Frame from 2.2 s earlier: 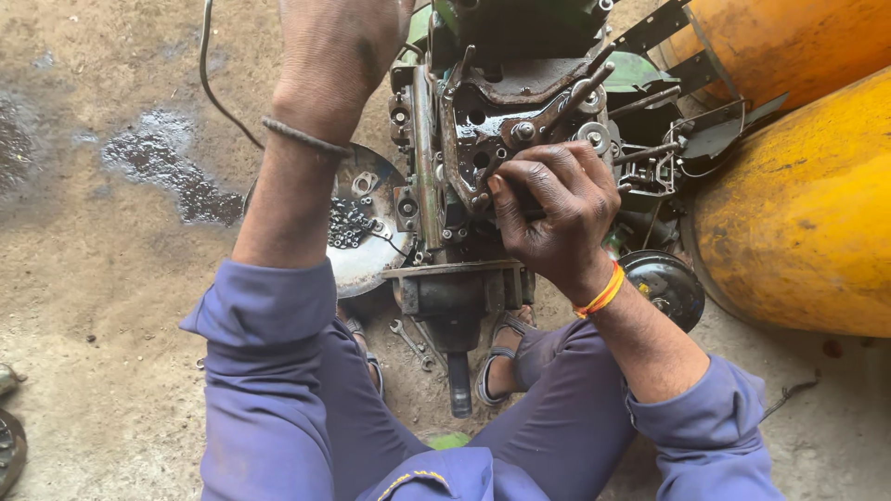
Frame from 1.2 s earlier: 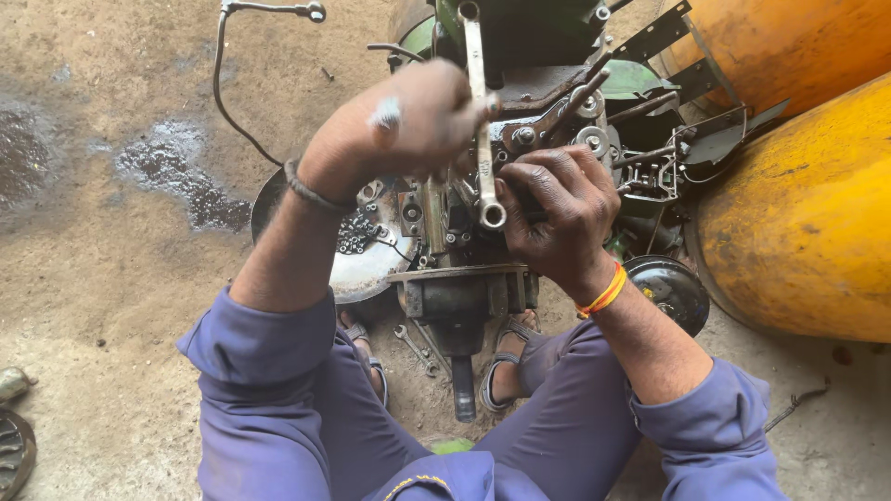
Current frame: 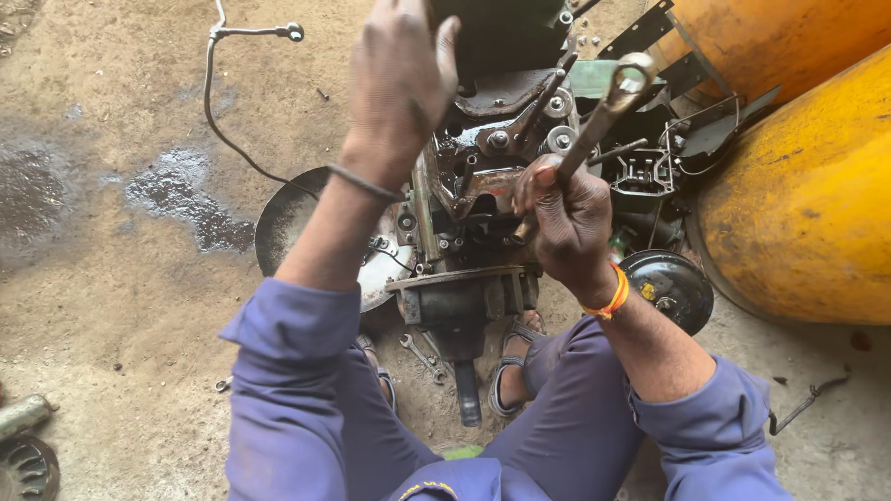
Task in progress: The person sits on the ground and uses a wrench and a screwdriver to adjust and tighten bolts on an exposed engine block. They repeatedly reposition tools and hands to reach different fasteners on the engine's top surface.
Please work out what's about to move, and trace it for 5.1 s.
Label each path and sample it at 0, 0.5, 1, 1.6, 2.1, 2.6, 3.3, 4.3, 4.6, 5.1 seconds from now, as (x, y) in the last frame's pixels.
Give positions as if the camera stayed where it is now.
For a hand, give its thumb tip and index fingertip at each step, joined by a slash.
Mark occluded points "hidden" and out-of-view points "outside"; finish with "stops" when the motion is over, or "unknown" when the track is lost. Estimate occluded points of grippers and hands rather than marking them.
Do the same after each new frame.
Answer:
long double-ended ring wrench: (581, 149) (567, 148) (565, 150) (556, 149) stops
left hand: (453, 17)/(429, 7) (445, 30)/(416, 4) (441, 36)/(414, 10) (462, 22)/(430, 32) (453, 21)/(418, 21) (442, 26)/(423, 23) (443, 28)/(428, 26) (441, 38)/(425, 33) (444, 32)/(432, 33) (444, 34)/(432, 38)
right hand: (540, 172)/(530, 207) (528, 172)/(520, 203) (526, 174)/(520, 205) (521, 170)/(517, 203) stops

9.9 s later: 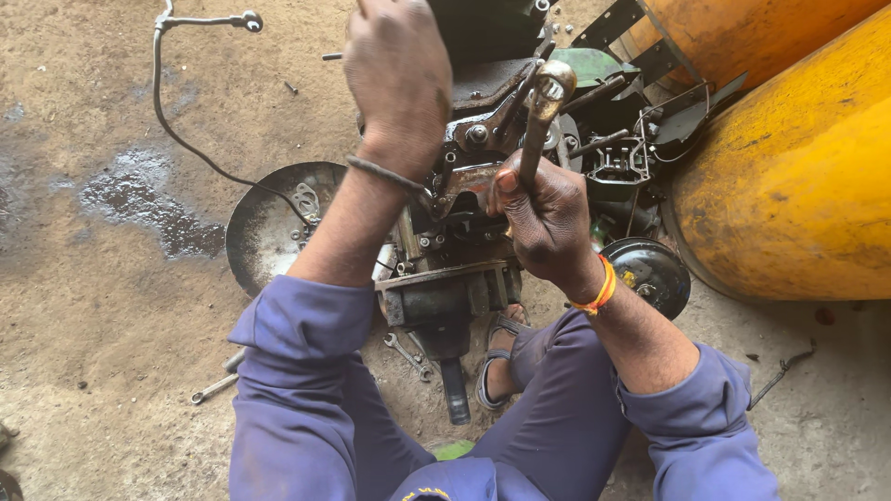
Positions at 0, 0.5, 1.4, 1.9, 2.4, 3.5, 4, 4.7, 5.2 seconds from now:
long double-ended ring wrench: (533, 147) (534, 150) (528, 154) (526, 152) (530, 154) (608, 184) (720, 162) (671, 50) (650, 52)
left hand: (406, 13)/(390, 14) (402, 14)/(388, 7) (420, 18)/(391, 10) (407, 17)/(390, 16) outside/(408, 24) (291, 240)/(291, 233) (331, 212)/(332, 211) (423, 69)/(443, 82) (436, 98)/(433, 103)
right hand: (503, 172)/(498, 197) (503, 177)/(500, 202) (498, 178)/(497, 205) (498, 178)/(497, 204) (501, 178)/(497, 204) (633, 173)/(594, 197) (736, 132)/(739, 145) (671, 77)/(670, 74) (641, 115)/(627, 121)

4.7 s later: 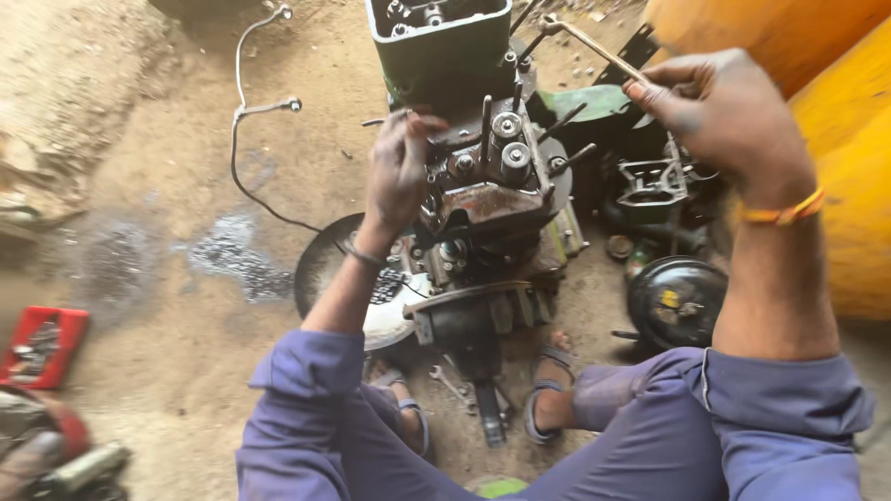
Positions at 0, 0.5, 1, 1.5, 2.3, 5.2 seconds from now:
long double-ended ring wrench: (629, 70) (608, 74) (585, 79) (562, 83) (568, 95) (557, 68)
left hand: (421, 114)/(442, 123) (438, 136)/(438, 141) unknown
right hand: (632, 91)/(637, 89) (634, 130)/(626, 138) (622, 139)/(620, 132) (573, 101)/(578, 70) (571, 118)/(570, 87) (568, 68)/(584, 68)

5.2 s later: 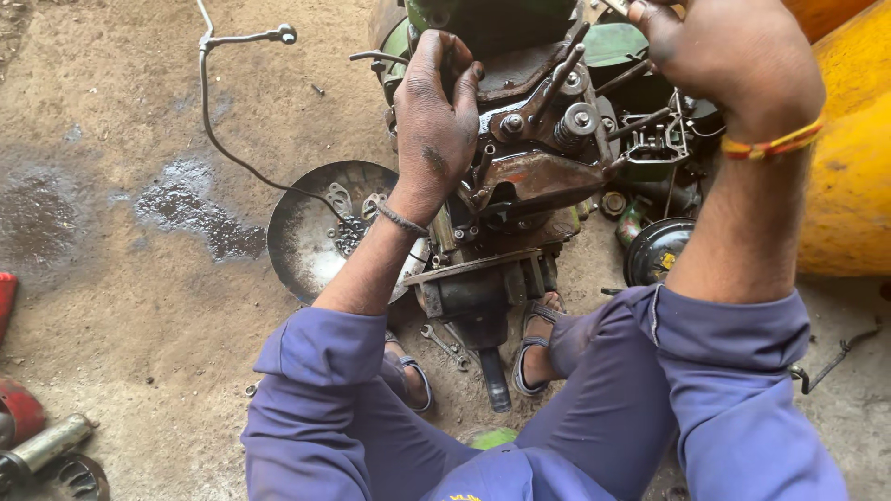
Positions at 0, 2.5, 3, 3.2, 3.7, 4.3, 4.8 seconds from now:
long double-ended ring wrench: (620, 7) hidden (688, 55) (690, 46) (653, 45) outside outside
left hand: (472, 65)/(460, 61) (489, 64)/(475, 47) (497, 55)/(478, 25) (497, 56)/(476, 21) (491, 55)/(479, 26) (481, 64)/(469, 50) (484, 64)/(474, 48)
right hand: (637, 8)/(652, 9) outside outside/(641, 8) outside (645, 82)/(685, 3) outside outside

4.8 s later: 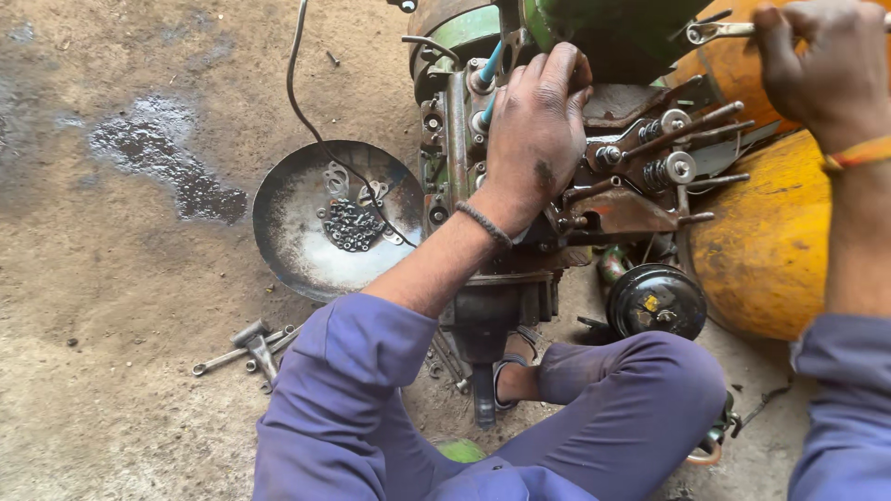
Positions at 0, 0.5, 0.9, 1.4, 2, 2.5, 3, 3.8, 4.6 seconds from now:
long double-ended ring wrench: (787, 26) (785, 49) (783, 70) (743, 116) (782, 41) hidden hidden (783, 92) (754, 132)
left hand: (583, 92)/(581, 74) (584, 88)/(582, 60) (592, 85)/(586, 51) (592, 83)/(587, 44) (589, 91)/(584, 54) (585, 90)/(582, 68) (588, 90)/(585, 63) (594, 84)/(587, 56) (589, 88)/(582, 56)
right hand: (758, 32)/(771, 46) (797, 7)/(790, 7) (781, 92)/(775, 38) (730, 108)/(737, 73) (734, 80)/(758, 40) unknown

